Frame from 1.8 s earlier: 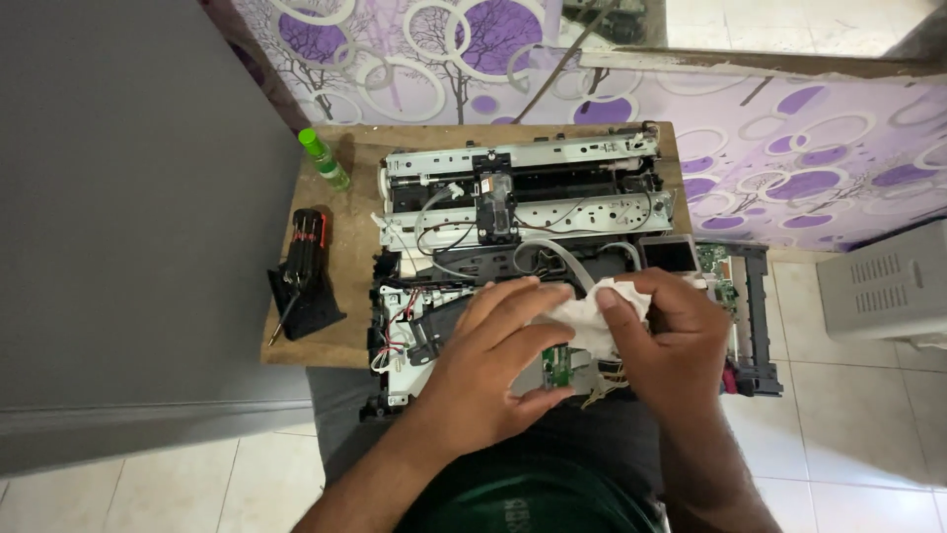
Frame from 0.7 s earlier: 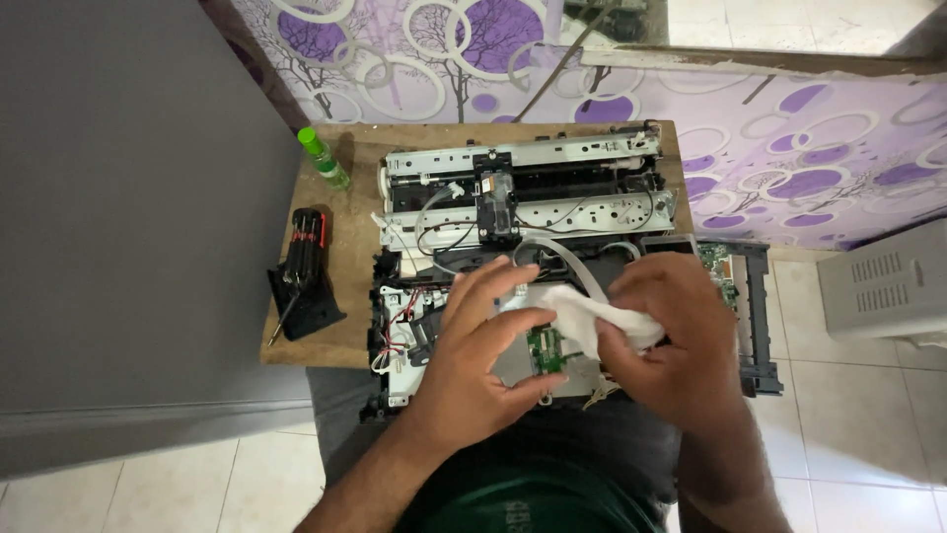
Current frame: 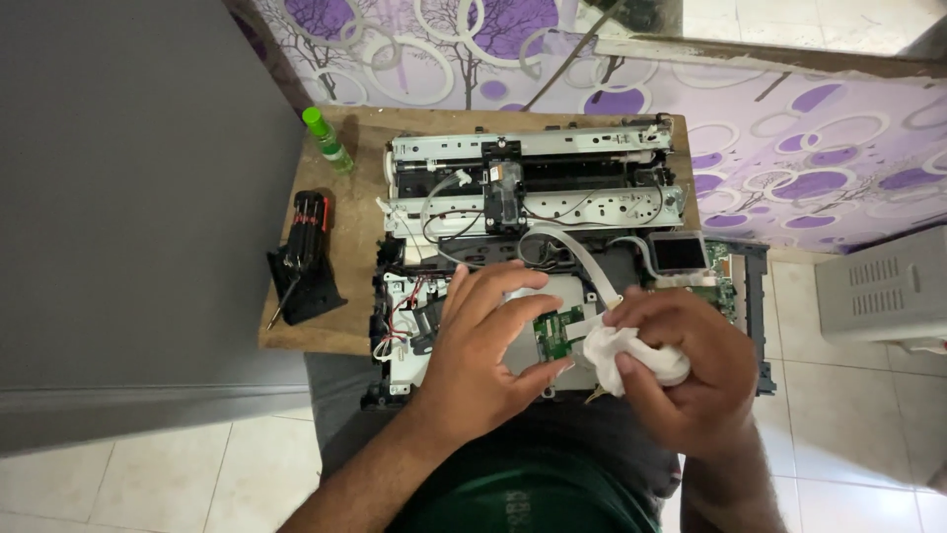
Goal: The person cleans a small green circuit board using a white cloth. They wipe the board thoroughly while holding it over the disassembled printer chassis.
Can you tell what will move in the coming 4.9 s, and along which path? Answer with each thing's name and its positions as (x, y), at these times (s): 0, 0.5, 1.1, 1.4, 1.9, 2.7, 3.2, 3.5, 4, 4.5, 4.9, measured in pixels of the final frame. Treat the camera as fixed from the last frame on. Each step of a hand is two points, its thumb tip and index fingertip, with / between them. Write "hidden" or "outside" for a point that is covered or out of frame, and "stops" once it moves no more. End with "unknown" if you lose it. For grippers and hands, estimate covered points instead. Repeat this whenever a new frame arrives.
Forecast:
white cloth: (624, 357) (594, 363) (581, 364) (582, 367) (580, 369) (581, 357) (575, 369) (576, 366) (621, 349) (629, 338) (631, 322)
left hand: (573, 363)/(556, 309) (569, 355)/(557, 309) (548, 340)/(552, 314) (557, 343)/(552, 312) (555, 343)/(548, 309) (558, 342)/(548, 306) (549, 347)/(548, 307) (553, 351)/(545, 303) (565, 356)/(540, 303) stops
right hand: (623, 348)/(636, 350) (582, 372)/(575, 342) (596, 375)/(565, 346) (597, 371)/(565, 343) (587, 373)/(563, 348) (590, 368)/(565, 333) (580, 368)/(557, 349) (581, 366)/(558, 345) (615, 339)/(606, 319) (632, 317)/(634, 299) (631, 309)/(644, 290)

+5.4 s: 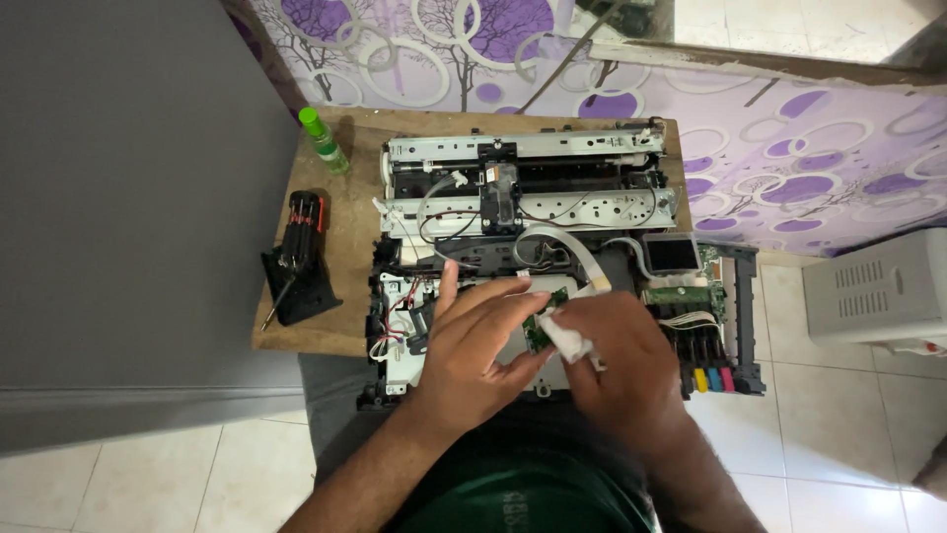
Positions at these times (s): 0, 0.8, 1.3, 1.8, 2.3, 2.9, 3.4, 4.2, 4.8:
small green circuit board: (539, 326) (534, 332) (534, 328) (530, 325) (530, 325) (530, 327) (537, 310) (518, 317) (529, 322)
white cloth: (567, 339) (558, 342) (553, 341) (552, 341) (551, 347) (556, 342) (548, 358) (536, 345) (548, 343)
left hand: (554, 346)/(541, 300) (539, 347)/(541, 299) (531, 345)/(540, 295) (529, 345)/(538, 296) (534, 340)/(539, 296) (535, 345)/(538, 293) (522, 340)/(541, 290) (531, 338)/(529, 292) (536, 343)/(538, 293)
right hand: (571, 329)/(557, 319) (576, 336)/(547, 323) (583, 333)/(549, 318) (581, 337)/(546, 328) (571, 342)/(543, 335) (573, 332)/(548, 328) (567, 343)/(542, 347) (541, 335)/(525, 329) (574, 339)/(541, 325)

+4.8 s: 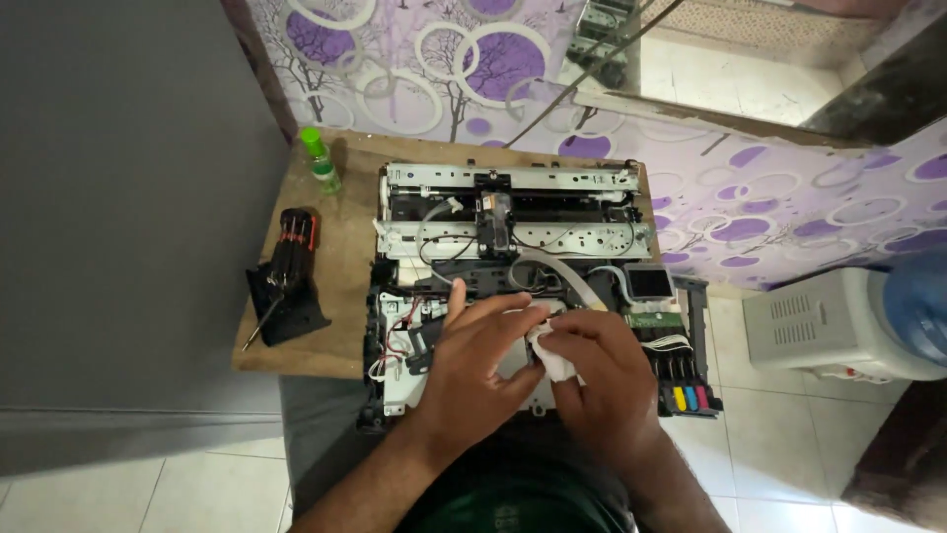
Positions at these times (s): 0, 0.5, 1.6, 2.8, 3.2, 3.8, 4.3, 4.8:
small green circuit board: (534, 339) (542, 323) hidden (502, 321) (496, 329) (502, 334) (514, 329) (518, 329)
white cloth: (553, 358) (542, 364) (543, 359) (580, 350) (572, 346) (532, 360) (520, 346) (528, 347)
left hand: (539, 359)/(545, 312) (544, 356)/(539, 317) (545, 354)/(529, 319) (513, 349)/(493, 292) (505, 357)/(488, 298) (508, 358)/(497, 304) (523, 363)/(510, 310) (525, 361)/(515, 313)
right hand: (576, 355)/(548, 341) (556, 347)/(534, 345) (545, 346)/(542, 343) (583, 357)/(591, 325) (569, 357)/(577, 324) (523, 358)/(526, 349) (542, 348)/(513, 341) (537, 343)/(517, 353)

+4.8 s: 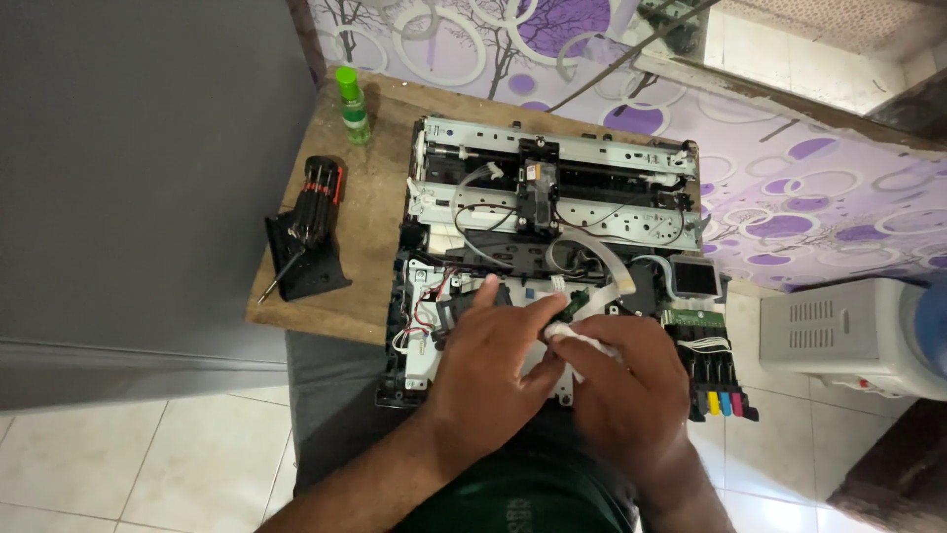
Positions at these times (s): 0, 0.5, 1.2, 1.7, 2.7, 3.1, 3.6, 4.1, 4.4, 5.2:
white cloth: (573, 339) (572, 345) (571, 341) (571, 338) (561, 348) (560, 350) (562, 350) (624, 351) (619, 342) (589, 335)
right hand: (583, 336)/(559, 344) (592, 352)/(560, 335) (591, 342)/(561, 329) (599, 340)/(563, 329) (583, 346)/(550, 322) (584, 347)/(550, 328) (589, 352)/(549, 334) (618, 350)/(611, 337) (622, 343)/(625, 334) (601, 333)/(588, 318)

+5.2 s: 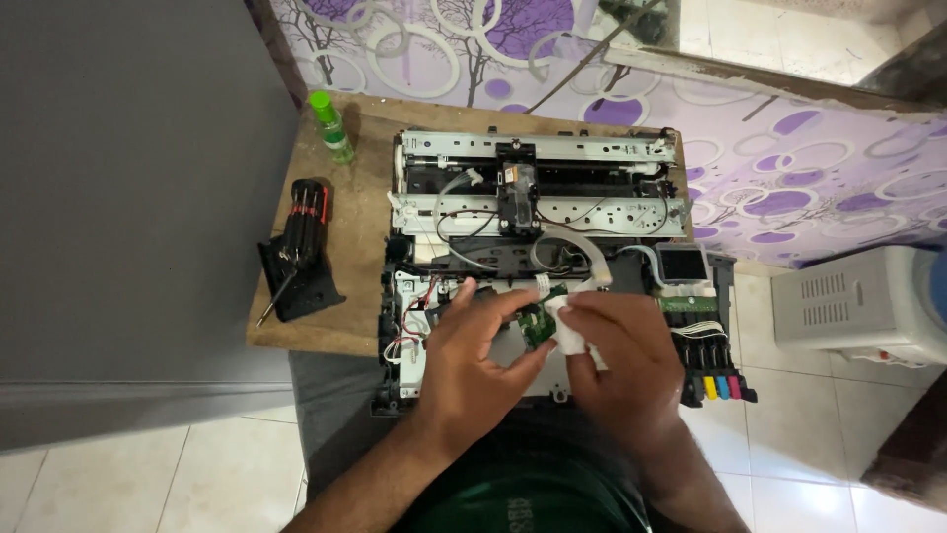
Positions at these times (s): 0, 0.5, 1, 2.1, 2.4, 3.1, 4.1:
white cloth: (570, 329) (557, 341) (559, 337) (611, 326) (614, 322) (581, 342) (563, 338)
left hand: (554, 346)/(532, 291) (534, 345)/(531, 298) (538, 345)/(535, 298) (551, 345)/(525, 296) (552, 347)/(525, 296) (554, 348)/(524, 301) (559, 357)/(531, 308)
right hand: (582, 326)/(566, 312) (578, 334)/(552, 330) (582, 335)/(554, 326) (607, 326)/(609, 309) (612, 323)/(622, 296) (589, 339)/(577, 327) (572, 335)/(561, 358)

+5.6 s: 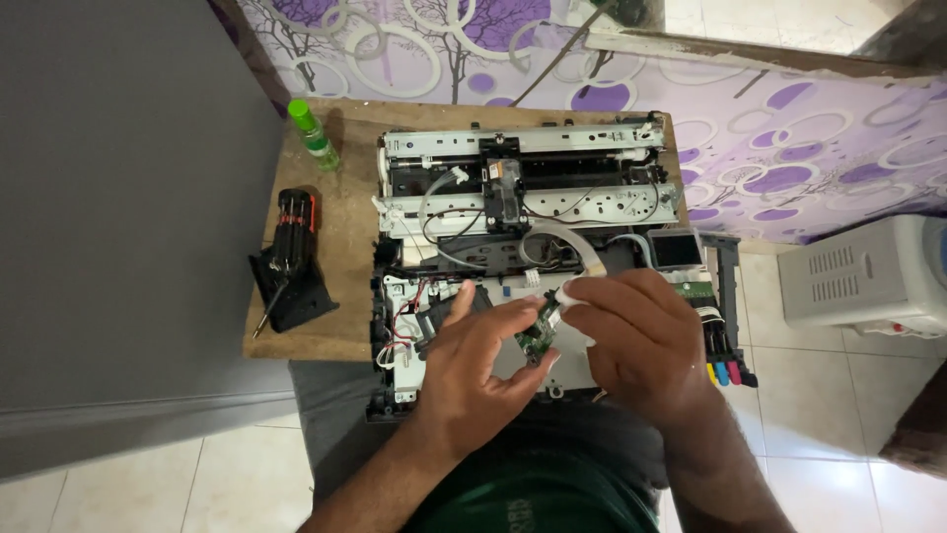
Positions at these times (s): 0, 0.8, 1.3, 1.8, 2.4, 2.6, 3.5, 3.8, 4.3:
white cloth: (570, 302) (569, 299) (569, 301) (593, 306) (557, 344) (544, 365) (554, 349) (552, 373) (567, 363)
left hand: (552, 359)/(531, 310) (552, 358)/(532, 304) (554, 362)/(531, 309) (556, 357)/(527, 306) (542, 350)/(524, 304) (545, 355)/(525, 306) (543, 352)/(523, 300) (539, 352)/(522, 299) (534, 350)/(528, 295)
right hand: (612, 310)/(572, 321) (615, 314)/(576, 318) (615, 315)/(572, 319) (625, 314)/(594, 317) (579, 333)/(553, 330) (563, 345)/(539, 350) (575, 337)/(547, 337) (552, 352)/(546, 364) (590, 340)/(558, 349)

